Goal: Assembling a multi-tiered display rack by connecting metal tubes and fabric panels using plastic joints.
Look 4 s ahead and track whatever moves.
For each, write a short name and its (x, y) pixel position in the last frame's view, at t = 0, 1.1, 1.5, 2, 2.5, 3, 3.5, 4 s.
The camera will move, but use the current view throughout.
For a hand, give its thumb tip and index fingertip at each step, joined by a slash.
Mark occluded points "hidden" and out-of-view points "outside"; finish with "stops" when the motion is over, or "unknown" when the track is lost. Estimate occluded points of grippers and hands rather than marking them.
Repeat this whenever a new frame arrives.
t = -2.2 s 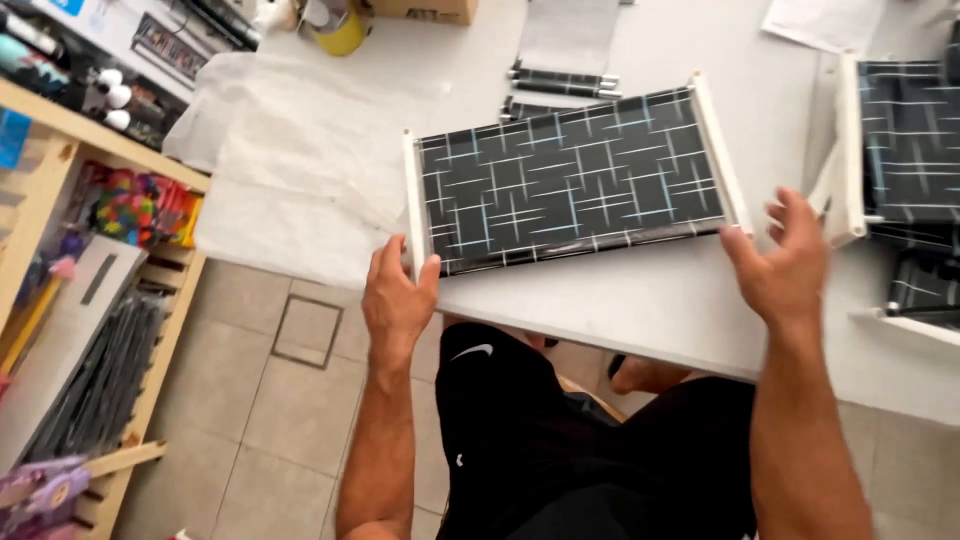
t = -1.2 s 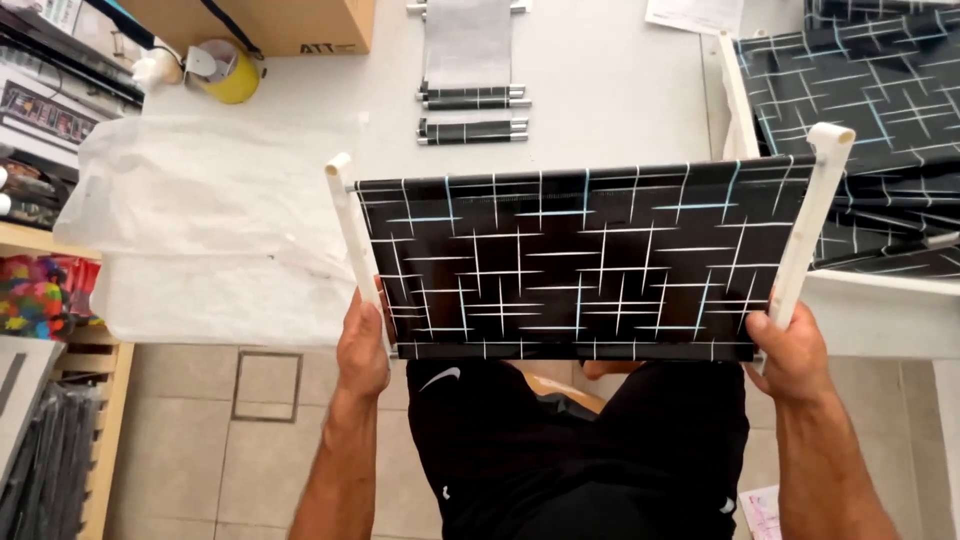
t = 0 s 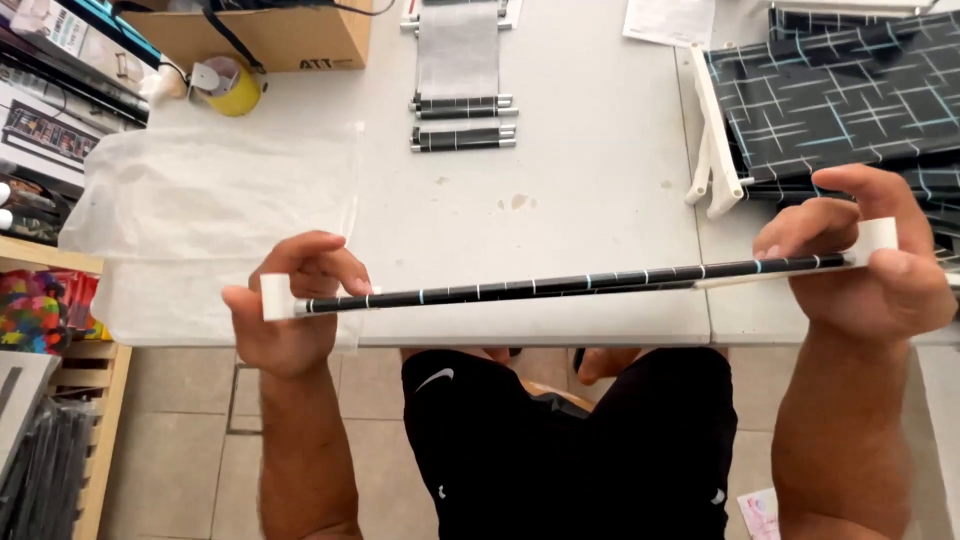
black patterned shelf panel with white ends: (578, 285) (572, 306) (540, 251) (635, 88) (855, 100) (809, 124) (809, 124) (841, 113)
left hand: (227, 290)/(340, 242) (325, 319)/(364, 274) (367, 285)/(375, 261) (452, 187)/(464, 197) (724, 160)/(710, 149) (510, 267)/(503, 242) (602, 257)/(602, 229) (684, 158)/(679, 165)
right hand: (881, 260)/(826, 180) (816, 272)/(738, 245) (749, 250)/(718, 205) (670, 267)/(694, 248) (650, 276)/(664, 269) (640, 286)/(649, 280) (652, 280)/(657, 284) (660, 281)/(662, 283)

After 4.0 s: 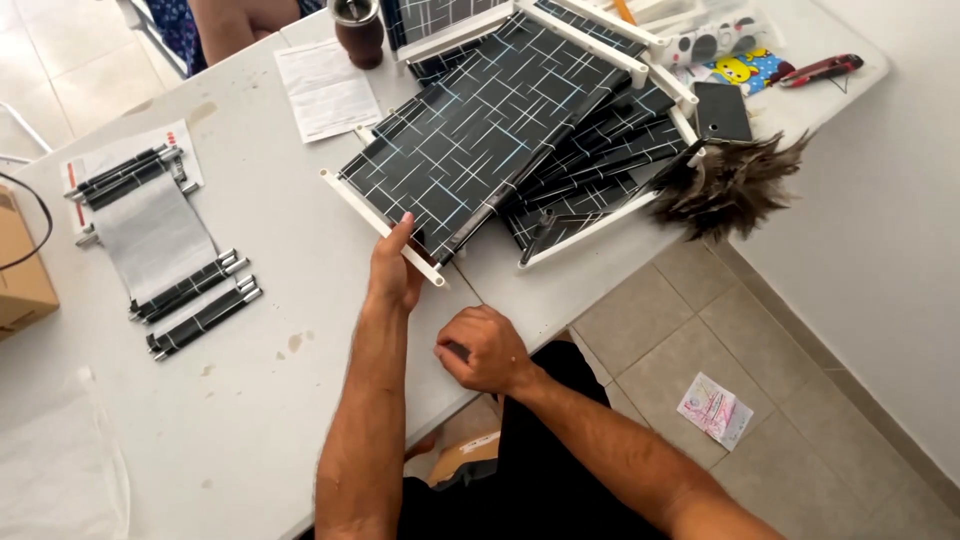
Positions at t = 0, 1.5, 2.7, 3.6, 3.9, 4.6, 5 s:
black patterned shelf panel with white ends: (483, 135) (510, 127) (462, 118) (737, 19) (712, 38) (615, 74) (615, 74)
stack of black patterned shelf panels: (607, 138) (607, 138) (679, 60) (666, 57) (652, 80) (601, 115) (601, 115)
rack base with upright fabric side panels: (578, 218) (578, 218) (578, 218) (578, 218) (538, 157) (509, 222) (476, 276)
left hand: (406, 222)/(412, 225) (462, 247)/(442, 216) (337, 310)/(361, 244) (573, 297)/(551, 255) (576, 283)/(578, 287) (478, 373)/(485, 362) (465, 477)/(459, 458)
right hand: (436, 347)/(438, 348) (446, 325)/(449, 294) (490, 178)/(504, 141) (749, 19)/(728, 27) (749, 39)/(737, 56) (674, 323)/(646, 295) (654, 340)/(629, 338)

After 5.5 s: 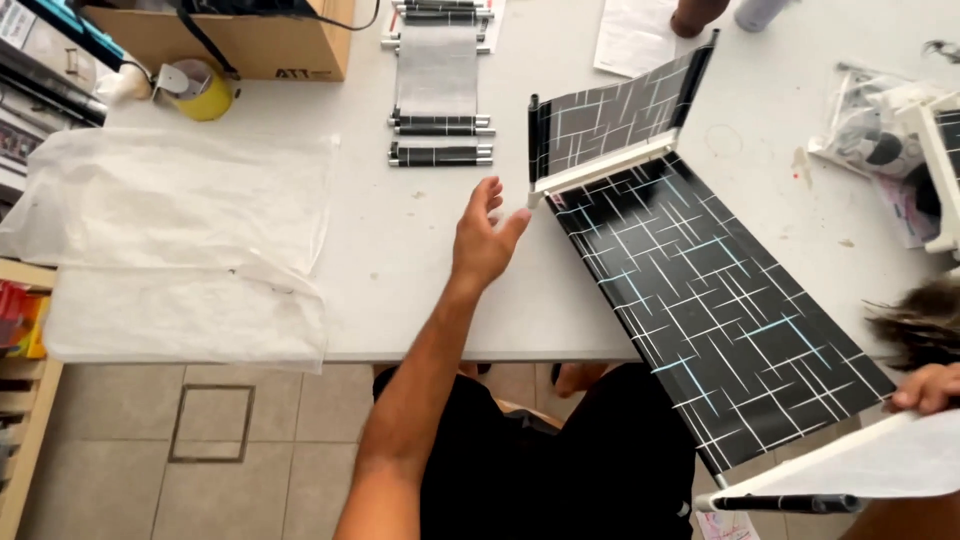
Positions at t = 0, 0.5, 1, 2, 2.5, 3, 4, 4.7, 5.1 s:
black patterned shelf panel with white ends: (946, 158) (946, 158) (956, 158) outside (952, 107) outside (625, 177) (546, 159) (548, 151)
rack base with upright fabric side panels: (705, 307) (635, 297) (566, 231) (572, 243) (576, 238) (554, 239) (554, 239) (564, 257) (551, 258)
left hand: (529, 216)/(500, 185) (452, 280)/(443, 286) (432, 303)/(415, 301) (433, 319)/(415, 287) (426, 314)/(408, 279) (663, 269)/(667, 173) (300, 245)/(308, 215) (418, 94)/(427, 78) (417, 91)/(430, 78)
right hand: (929, 416)/(929, 398) (908, 323)/(904, 299) (635, 231)/(636, 216) (940, 248)/outside unknown

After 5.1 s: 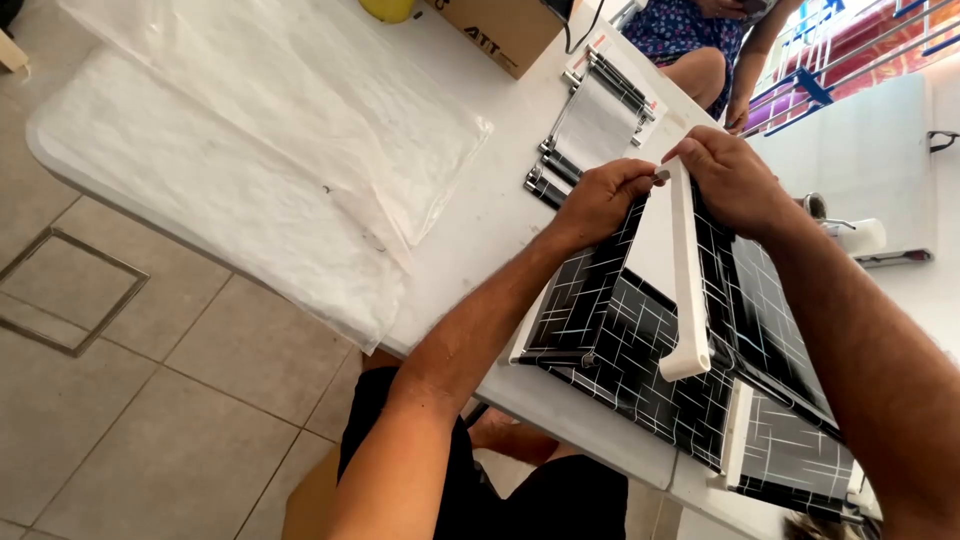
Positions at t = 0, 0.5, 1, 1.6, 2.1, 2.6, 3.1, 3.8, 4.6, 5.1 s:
black patterned shelf panel with white ends: (750, 307) (727, 322) (744, 311) (758, 351) (756, 343) (745, 342) (745, 345) (792, 365) (831, 394) (787, 395)
rack base with upright fabric side panels: (638, 368) (613, 361) (629, 371) (642, 392) (636, 381) (635, 377) (635, 383) (698, 439) (785, 490) (769, 456)
left hand: (653, 179)/(667, 174) (647, 177)/(658, 176) (581, 297)/(598, 280) (619, 406)/(593, 373) (612, 397)/(590, 378) (614, 402)/(587, 382) (626, 387)/(584, 383) (615, 359)/(586, 370) (822, 400)/(842, 370) (871, 391)/(832, 348)
right hand: (678, 138)/(663, 157) (672, 143)/(659, 157) (690, 367)/(689, 375) (647, 361)/(611, 372) (633, 363)/(620, 348) (635, 368)/(623, 355) (625, 365)/(616, 347) (680, 486)/(677, 491) (827, 378)/(816, 367) (788, 343)/(768, 338)

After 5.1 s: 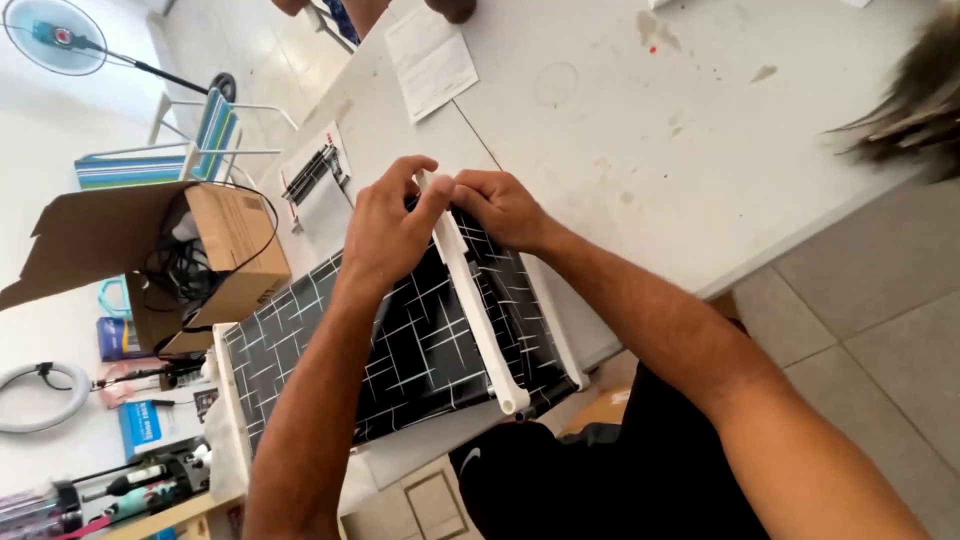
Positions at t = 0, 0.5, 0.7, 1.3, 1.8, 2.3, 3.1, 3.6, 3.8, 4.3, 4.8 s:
black patterned shelf panel with white ends: (367, 353) (383, 356) (389, 356) (391, 356) (393, 358) (405, 350) (385, 343) (385, 346) (386, 346) (385, 348) (326, 380)
rack base with upright fabric side panels: (502, 322) (500, 325) (507, 325) (505, 329) (507, 328) (516, 308) (504, 286) (498, 282) (496, 279) (494, 278) (449, 421)
left hand: (448, 186)/(432, 173) (423, 185)/(444, 179) (429, 188)/(448, 185) (429, 186)/(450, 187) (445, 186)/(458, 190) (457, 237)/(448, 214) (495, 387)/(510, 386) (503, 387)/(518, 376) (506, 386)/(514, 381) (510, 383)/(523, 376) (429, 496)/(388, 428)
right hand: (448, 191)/(443, 208) (450, 183)/(452, 208) (450, 184)/(452, 208) (450, 189)/(455, 215) (454, 189)/(457, 216) (533, 337)/(514, 311) (536, 413)/(541, 400) (534, 420)/(536, 403) (529, 423)/(534, 400) (524, 423)/(537, 402) (531, 436)/(529, 373)

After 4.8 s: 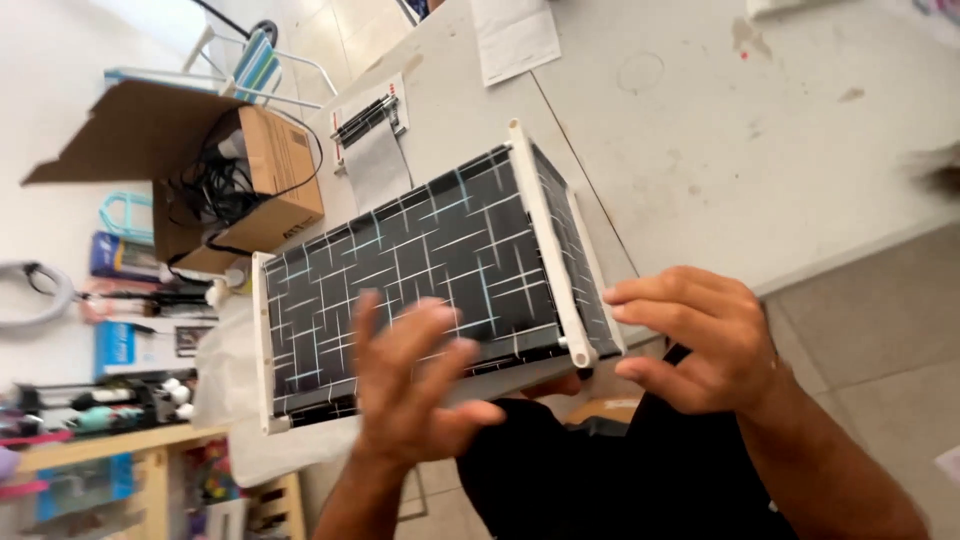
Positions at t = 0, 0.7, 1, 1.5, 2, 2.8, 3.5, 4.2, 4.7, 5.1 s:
black patterned shelf panel with white ends: (413, 285) (374, 299) (364, 311) (394, 320) (450, 311) (567, 121) (339, 120) stops
rack base with upright fabric side panels: (567, 262) (567, 262) (567, 262) (567, 262) (441, 422) (485, 246) (285, 208) stops
left hand: (493, 418)/(465, 344) (279, 390)/(275, 330) (284, 395)/(277, 333) (226, 418)/(258, 369) (379, 425)/(363, 402) outside/(36, 448) outside unknown
right hand: (613, 373)/(614, 318) (472, 388)/(452, 294) (494, 334)/(450, 302) (503, 330)/(496, 249) (588, 293)/(592, 216) (630, 197)/(612, 157) outside/(40, 462) (357, 291)/(352, 279) outside outside

